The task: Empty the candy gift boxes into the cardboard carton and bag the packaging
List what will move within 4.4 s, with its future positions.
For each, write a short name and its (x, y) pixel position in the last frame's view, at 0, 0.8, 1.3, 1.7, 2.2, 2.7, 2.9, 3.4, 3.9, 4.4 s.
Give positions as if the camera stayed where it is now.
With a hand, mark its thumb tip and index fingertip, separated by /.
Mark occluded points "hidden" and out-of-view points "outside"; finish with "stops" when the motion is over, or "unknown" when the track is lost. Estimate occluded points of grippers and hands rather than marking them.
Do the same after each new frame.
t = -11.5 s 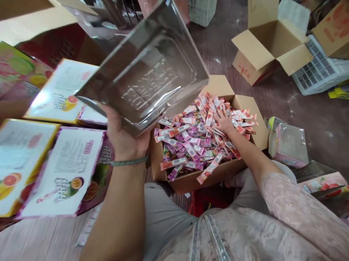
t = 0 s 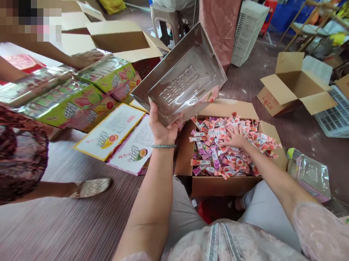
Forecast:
peach-pink gift box with silver tray: (181, 78) (188, 81) (180, 81) (175, 82) (177, 85) (184, 87) (180, 92) (191, 92) (183, 98) (177, 95)
left hand: (149, 99)/(162, 96) (152, 101)/(163, 99) (152, 101)/(165, 98) (149, 101)/(161, 99) (150, 103)/(163, 104) (161, 102)/(175, 102) (164, 105)/(177, 103) (181, 102)/(189, 102) (179, 105)/(186, 106) (171, 102)/(180, 105)
right hand: (220, 142)/(226, 128) (199, 140)/(200, 138) (194, 144)/(196, 141) (225, 145)/(238, 126) (207, 136)/(212, 126) (218, 137)/(218, 127) (228, 145)/(236, 136) (249, 137)/(253, 133) (243, 135)/(246, 132) (249, 123)/(247, 118)

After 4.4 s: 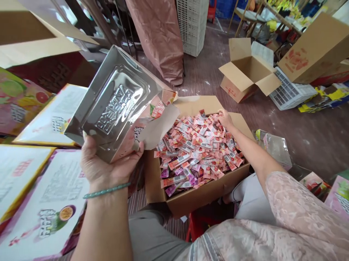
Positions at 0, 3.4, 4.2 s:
peach-pink gift box with silver tray: (117, 107) outside hidden
left hand: (89, 128)/(112, 125) (165, 160)/(151, 161) (166, 167)/(157, 161)
right hand: (218, 118)/(215, 113) (231, 154)/(230, 155) (226, 154)/(227, 154)

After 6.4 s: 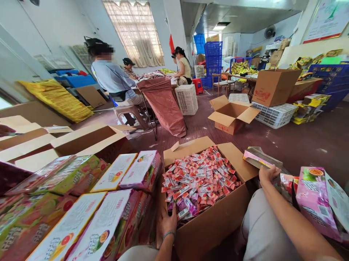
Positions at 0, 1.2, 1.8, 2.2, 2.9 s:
brown cardboard carton of candy sachets: (203, 192) (205, 191) (214, 179) (219, 167) (218, 167)
small pink box with clear plastic tray: (263, 159) (259, 146) stops
right hand: (260, 166)/(271, 164) (244, 163)/(247, 165) (250, 158)/(253, 161) (261, 157)/(264, 161) (232, 179)/(234, 169)

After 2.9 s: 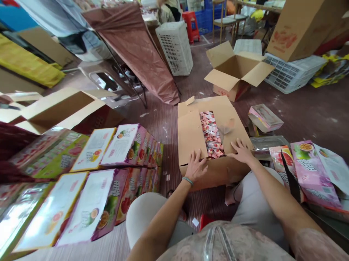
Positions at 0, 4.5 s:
left hand: (206, 166)/(204, 159) (190, 149)/(179, 144)
right hand: (228, 153)/(231, 143) (227, 120)/(233, 119)

